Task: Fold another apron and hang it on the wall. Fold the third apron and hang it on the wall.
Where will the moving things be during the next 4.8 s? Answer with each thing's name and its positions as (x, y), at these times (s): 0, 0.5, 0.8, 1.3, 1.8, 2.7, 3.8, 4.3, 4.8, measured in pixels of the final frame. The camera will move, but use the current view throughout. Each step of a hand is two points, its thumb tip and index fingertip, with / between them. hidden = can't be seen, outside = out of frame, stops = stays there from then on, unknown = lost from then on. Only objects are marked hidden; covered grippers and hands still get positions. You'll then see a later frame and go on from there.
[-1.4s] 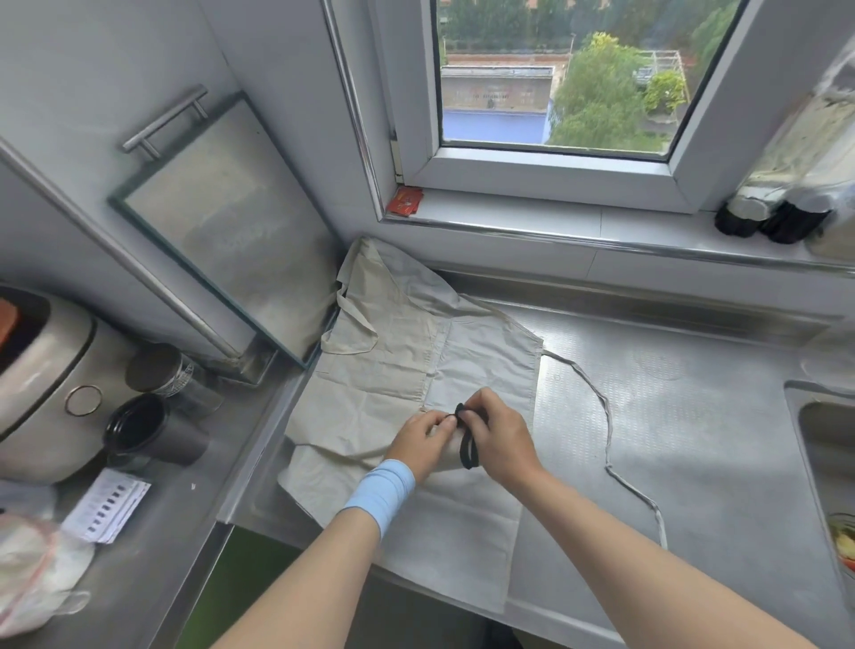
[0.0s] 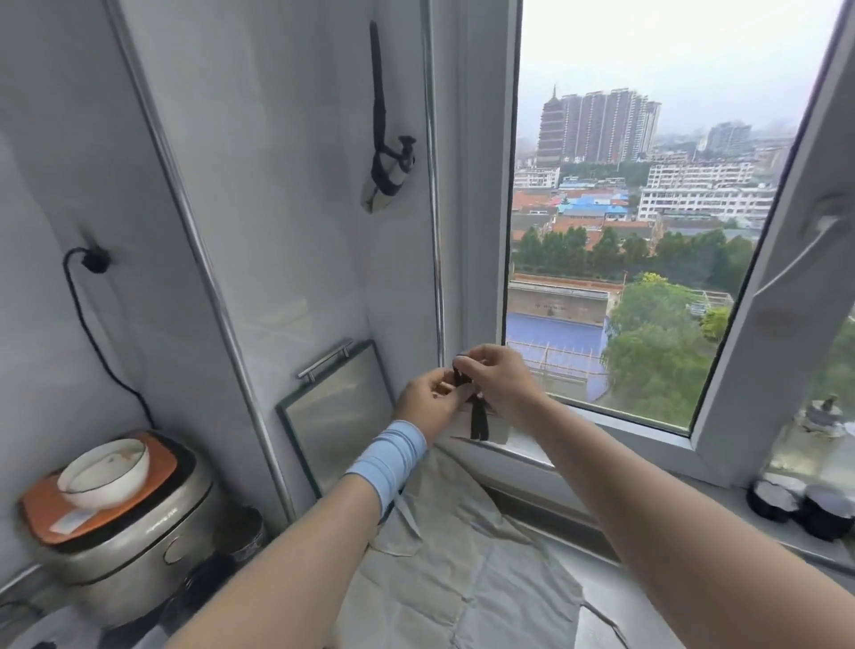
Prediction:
rolled cream apron with black straps: (477, 418) (412, 254) (380, 166) (371, 86) (379, 69) (377, 85) (365, 97) hidden hidden
beige apron with cooking print and beige straps: (454, 569) (454, 569) (454, 569) (454, 569) (454, 569) (454, 569) (454, 569) (454, 569) (473, 601)
left hand: (477, 382)/(471, 391) (395, 220)/(391, 212) (356, 134)/(374, 134) (347, 49)/(350, 41) (364, 29)/(373, 24) (368, 72)/(366, 67) (405, 230)/(411, 228) (455, 510)/(461, 502) (433, 625)/(439, 590)
right hand: (455, 359)/(457, 368) (413, 204)/(411, 215) (380, 106)/(374, 112) (372, 31)/(368, 46) (376, 11)/(382, 35) (392, 50)/(388, 74) (430, 231)/(420, 231) (472, 527)/(462, 522) (502, 641)/(508, 607)

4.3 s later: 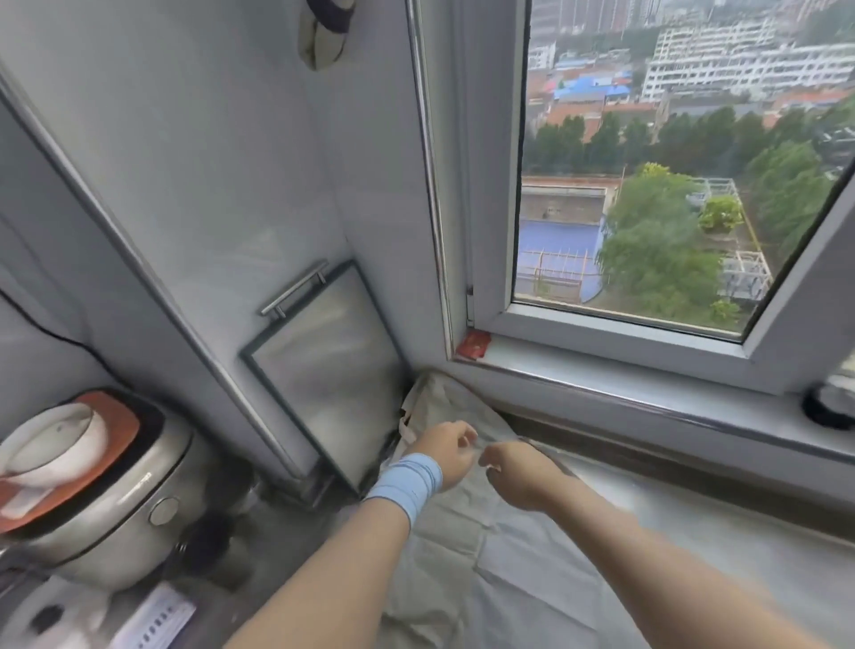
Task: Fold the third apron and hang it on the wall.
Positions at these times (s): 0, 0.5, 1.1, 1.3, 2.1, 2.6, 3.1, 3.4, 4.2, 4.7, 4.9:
beige apron with cooking print and beige straps: (478, 549) (505, 554) (515, 560) (511, 566) (534, 635) (535, 637) (564, 618) (564, 618) (577, 625) (565, 597) (567, 614)
left hand: (471, 451)/(477, 439) (454, 559)/(457, 521) (403, 593)/(405, 596) (430, 617)/(429, 620) (427, 635)/(434, 641) outside outside/(528, 637) outside outside outside outside
right hand: (491, 465)/(478, 459) (528, 568)/(532, 532) outside/(441, 623) outside/(437, 609) outside outside outside outside outside outside outside

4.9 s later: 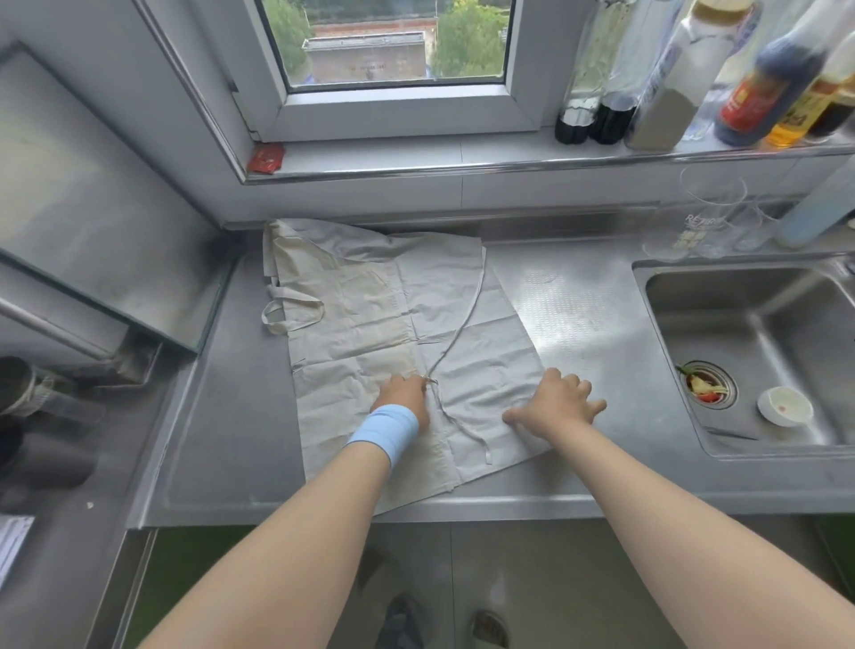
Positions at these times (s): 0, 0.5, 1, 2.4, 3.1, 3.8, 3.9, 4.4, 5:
beige apron with cooking print and beige straps: (407, 355) (402, 356) (353, 365) (362, 374) (353, 345) (318, 304) (320, 305) (343, 340) (359, 343)
left hand: (416, 404)/(422, 395) (434, 427)/(435, 407) (328, 355)/(346, 384) (324, 280)/(322, 275) (297, 227)/(297, 251) (239, 180)/(234, 181) (234, 170)/(227, 178) (310, 253)/(320, 241) (389, 257)/(388, 258)
right hand: (508, 416)/(551, 386) (490, 382)/(488, 377) (327, 412)/(323, 410) (405, 270)/(407, 286) (386, 252)/(382, 242) (358, 201)/(364, 192) (364, 179)/(373, 177) (398, 288)/(391, 282) (389, 291)/(397, 288)

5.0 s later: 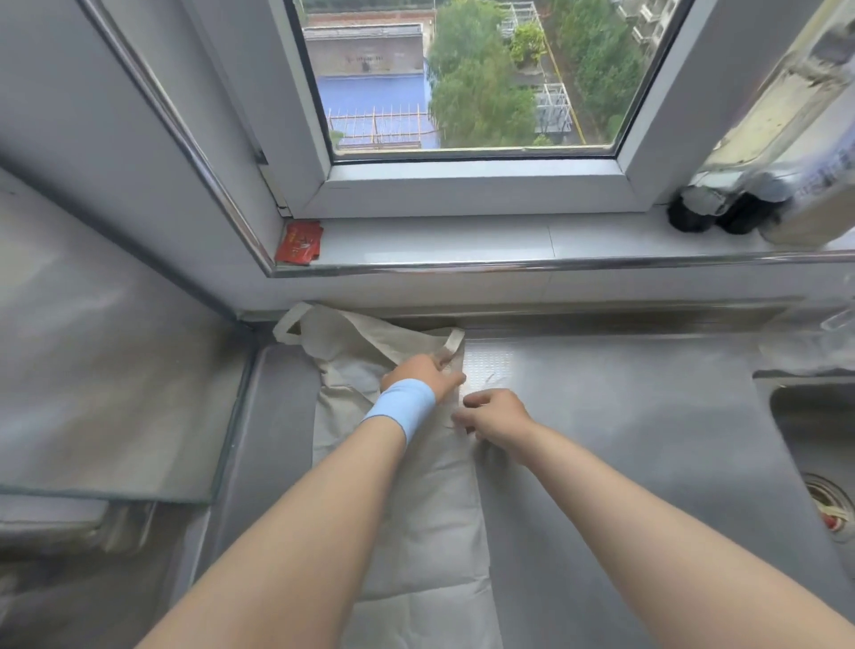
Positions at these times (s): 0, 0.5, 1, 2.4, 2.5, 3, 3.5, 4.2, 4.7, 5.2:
beige apron with cooking print and beige straps: (425, 495) (426, 483) (422, 515) (430, 567) (437, 584) outside (445, 572) (446, 556) (430, 538) (424, 511)
left hand: (459, 375)/(452, 366) (424, 347)/(417, 341) (368, 475)/(352, 419) outside outside outside (397, 597)/(368, 545) (376, 521)/(378, 501) (292, 454)/(287, 446) (313, 461)/(326, 440)
right hand: (461, 423)/(473, 422) (457, 408)/(465, 414) (412, 471)/(401, 418) outside outside outside (517, 601)/(475, 512) (486, 500)/(479, 469) (326, 419)/(308, 407) (320, 378)/(318, 392)

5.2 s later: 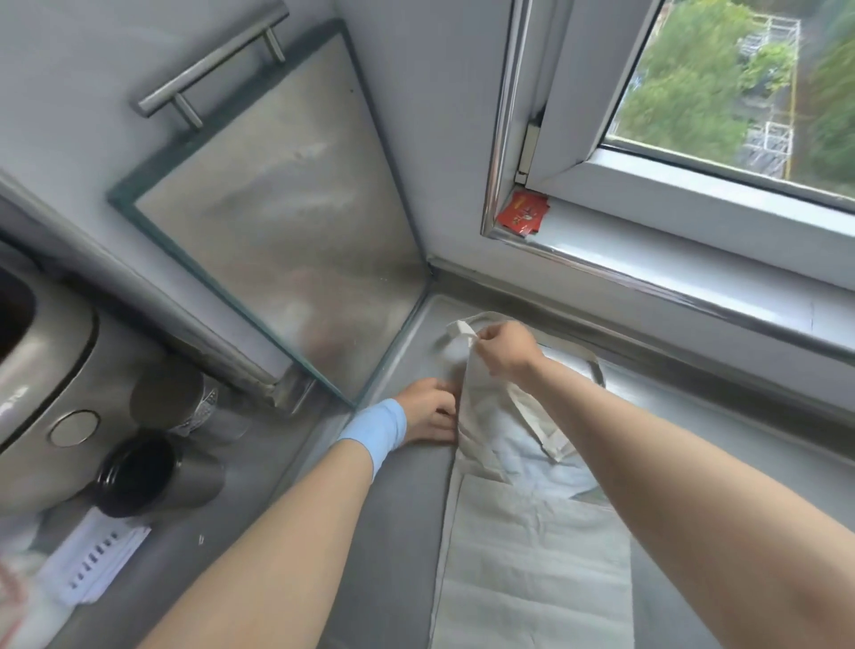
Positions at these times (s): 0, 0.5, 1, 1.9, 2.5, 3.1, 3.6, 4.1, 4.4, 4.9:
beige apron with cooking print and beige straps: (532, 515) (529, 512) (521, 521) (519, 506) (524, 489) (531, 485) (544, 476) (534, 497) (529, 502) (530, 512)
left hand: (454, 417)/(468, 404) (475, 457)/(467, 440) (458, 450)/(450, 443) (538, 418)/(533, 366) (539, 389)/(549, 349) (582, 369)/(552, 381) (569, 352)/(569, 343) (523, 476)/(522, 470) (523, 604)/(517, 593) (504, 637)/(511, 602)
right hand: (484, 345)/(479, 357) (476, 355)/(478, 371) (467, 352)/(475, 365) (567, 362)/(562, 367) (576, 358)/(577, 385) (566, 413)/(571, 408) (583, 411)/(592, 414) (579, 476)/(563, 456) (558, 645)/(570, 611) (589, 632)/(597, 630)

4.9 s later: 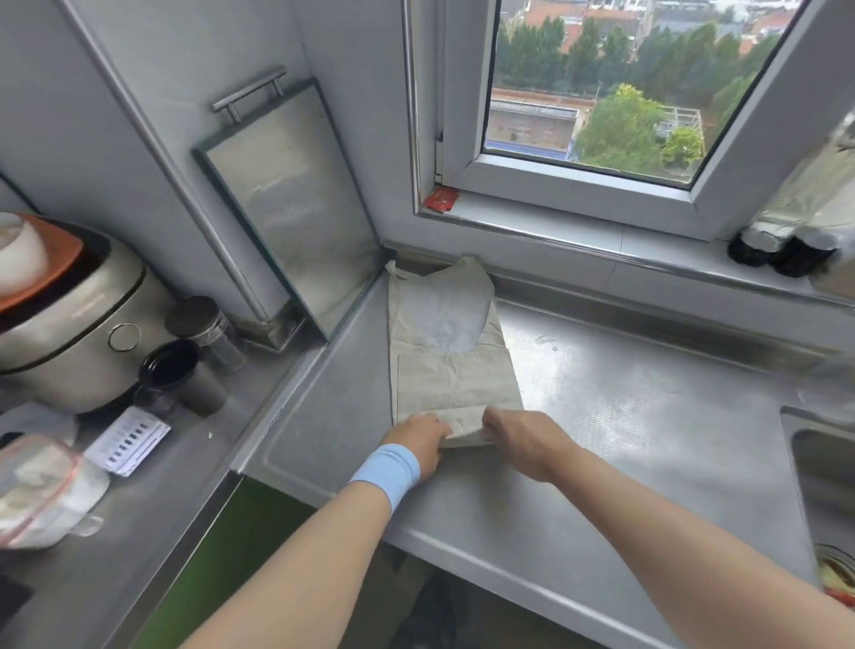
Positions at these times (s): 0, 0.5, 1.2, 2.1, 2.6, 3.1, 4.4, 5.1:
beige apron with cooking print and beige straps: (449, 364) (460, 422) (458, 402) (453, 400) (456, 382) (462, 386) (461, 383) (458, 368)
left hand: (438, 453)/(444, 439) (424, 420)/(412, 414) (417, 350)/(417, 341) (431, 403)/(436, 396) (430, 438)/(425, 410) (423, 377)/(411, 380) (422, 388)/(442, 371) (432, 357)/(425, 355)
right hand: (490, 429)/(496, 431) (516, 414)/(512, 411) (496, 351)/(502, 359) (475, 396)/(467, 387) (481, 403)/(495, 410) (491, 370)/(506, 375) (478, 397)/(472, 386) (486, 349)/(493, 355)

